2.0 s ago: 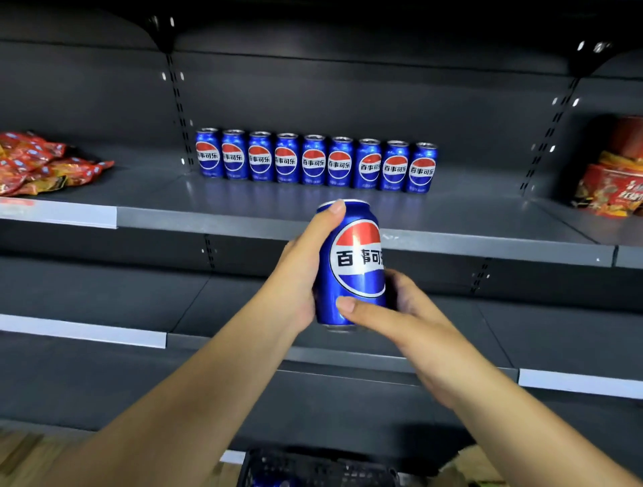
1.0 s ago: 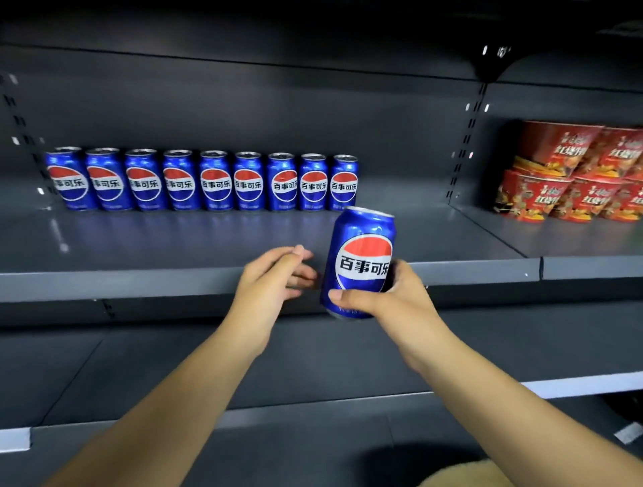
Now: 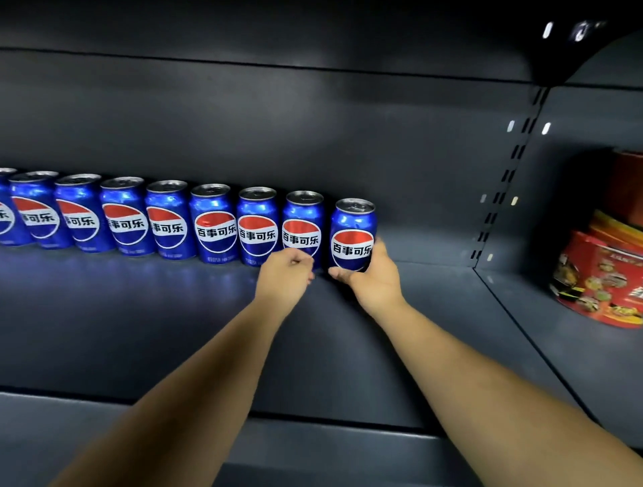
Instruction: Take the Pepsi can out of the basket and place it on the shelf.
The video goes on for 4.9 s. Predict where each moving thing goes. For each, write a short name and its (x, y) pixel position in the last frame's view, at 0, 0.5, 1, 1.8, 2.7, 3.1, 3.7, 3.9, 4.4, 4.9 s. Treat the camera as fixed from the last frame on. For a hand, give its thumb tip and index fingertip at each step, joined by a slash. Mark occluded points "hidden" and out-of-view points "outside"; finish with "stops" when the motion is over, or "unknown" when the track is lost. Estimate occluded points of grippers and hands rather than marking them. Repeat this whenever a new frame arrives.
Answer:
blue Pepsi can: (352, 239) (346, 233) (346, 233) (333, 254) stops
left hand: (305, 258)/(316, 263) (299, 259)/(312, 263) (301, 262)/(312, 266) outside outside outside outside outside outside outside
right hand: (329, 271)/(356, 241) (325, 264)/(357, 251) (319, 260)/(360, 251) outside outside outside outside outside outside outside

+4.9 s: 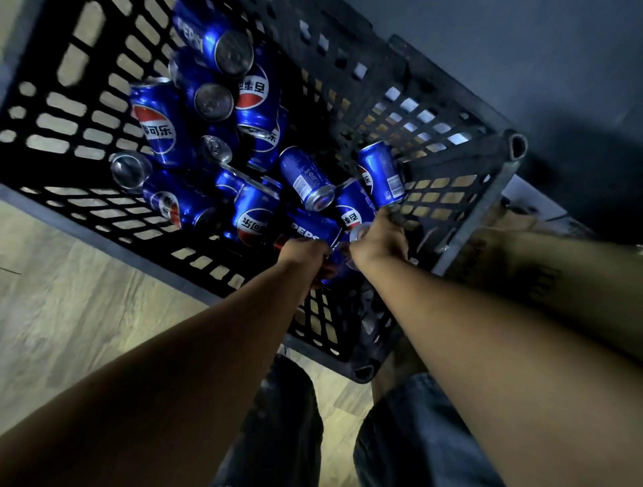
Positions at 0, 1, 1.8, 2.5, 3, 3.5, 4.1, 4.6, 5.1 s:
blue Pepsi can: (359, 244) (473, 144) hidden hidden hidden hidden hidden hidden hidden
left hand: (329, 249)/(335, 255) (312, 107)/(363, 176) unknown

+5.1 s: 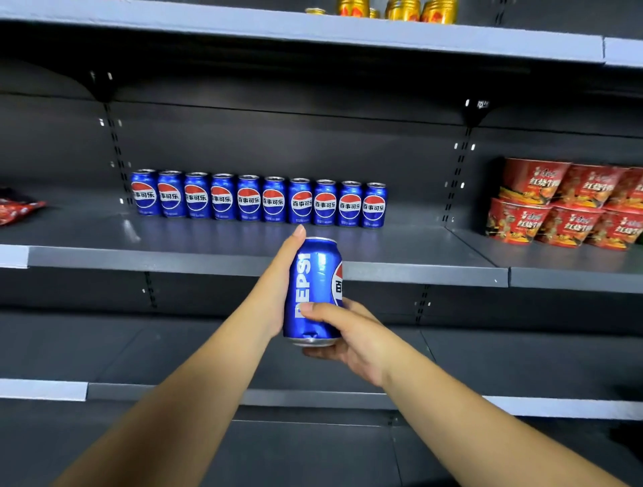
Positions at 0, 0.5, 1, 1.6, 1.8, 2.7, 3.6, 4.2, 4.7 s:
blue Pepsi can: (313, 291) (296, 308) (308, 310) (311, 335) (310, 333) (289, 331) (362, 219) (402, 207) (404, 203)
left hand: (312, 230)/(335, 267) (294, 248)/(316, 285) (293, 252)/(314, 279) (295, 269)/(305, 288) (322, 284)/(315, 286) (274, 268)/(296, 285) (327, 223)/(339, 231) (386, 215)/(389, 214) (376, 215)/(381, 220)
right hand: (292, 314)/(296, 302) (275, 329)/(282, 318) (285, 328)/(298, 317) (284, 352)/(296, 333) (282, 347)/(302, 325) (261, 359)/(284, 329) (344, 248)/(354, 223) (385, 224)/(398, 216) (389, 215)/(403, 215)

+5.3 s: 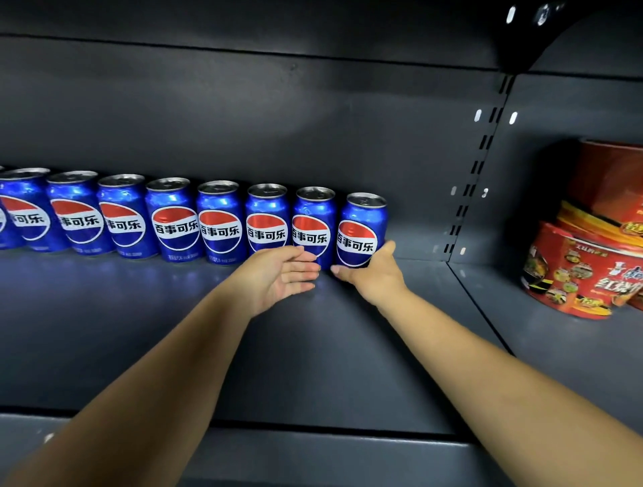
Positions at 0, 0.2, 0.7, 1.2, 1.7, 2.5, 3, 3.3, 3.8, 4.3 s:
blue Pepsi can: (360, 232) (361, 233) (361, 231) (362, 231) (361, 232) (266, 474) hidden hidden hidden hidden
left hand: (303, 249)/(317, 260) (296, 248)/(309, 259) (309, 238)/(319, 253) (308, 231)/(321, 253) (319, 261)/(327, 270) outside outside outside outside outside
right hand: (332, 262)/(369, 250) (339, 267)/(377, 242) (343, 266)/(372, 246) (350, 263)/(388, 228) (353, 252)/(405, 232) outside outside outside outside outside

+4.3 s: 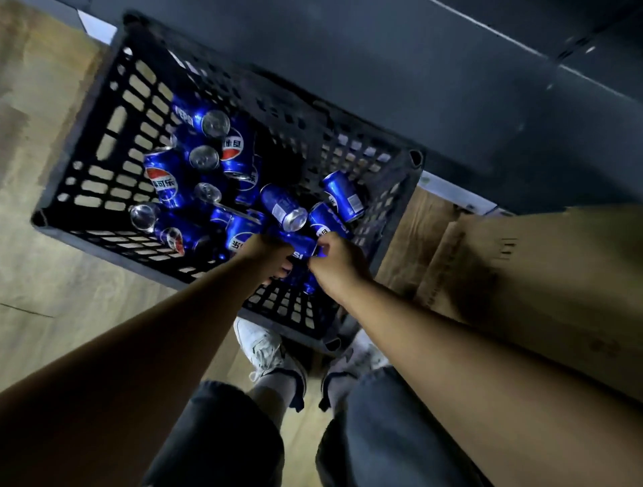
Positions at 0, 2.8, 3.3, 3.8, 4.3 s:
blue Pepsi can: (283, 208) (319, 222) (358, 227) hidden hidden
left hand: (292, 248)/(293, 258) (304, 223)/(296, 234) (257, 209)/(267, 223) unknown
right hand: (311, 258)/(313, 240) (325, 232)/(336, 200) (342, 250)/(369, 181) unknown

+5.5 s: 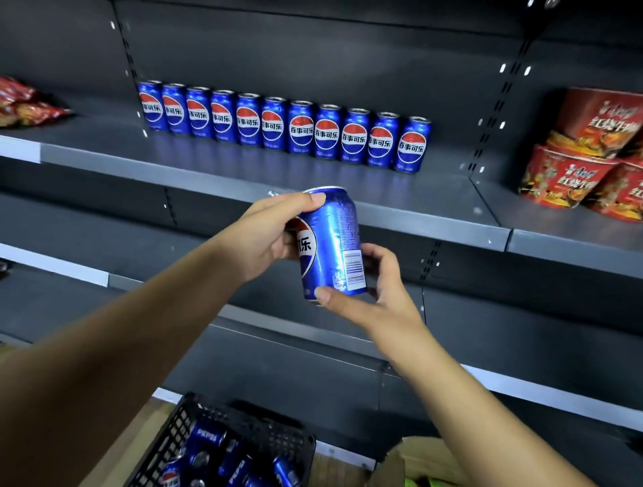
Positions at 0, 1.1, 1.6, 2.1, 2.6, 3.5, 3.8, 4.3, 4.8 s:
blue Pepsi can: (330, 245) (315, 250) (325, 248) (317, 222) (283, 225) (354, 183) (404, 154) (445, 153) (444, 152)
left hand: (327, 202)/(331, 208) (330, 199)/(324, 212) (342, 181)/(340, 207) (316, 143)/(339, 192) (273, 159)/(295, 190) (327, 189)/(334, 200) (356, 168)/(366, 174) (411, 157)/(415, 165) (402, 163)/(413, 164)
right hand: (315, 298)/(345, 249) (280, 309)/(310, 263) (295, 313)/(304, 253) (304, 285)/(296, 237) (238, 280)/(294, 230) (327, 212)/(358, 184) (379, 175)/(409, 156) (424, 170)/(450, 157) (425, 169)/(447, 159)

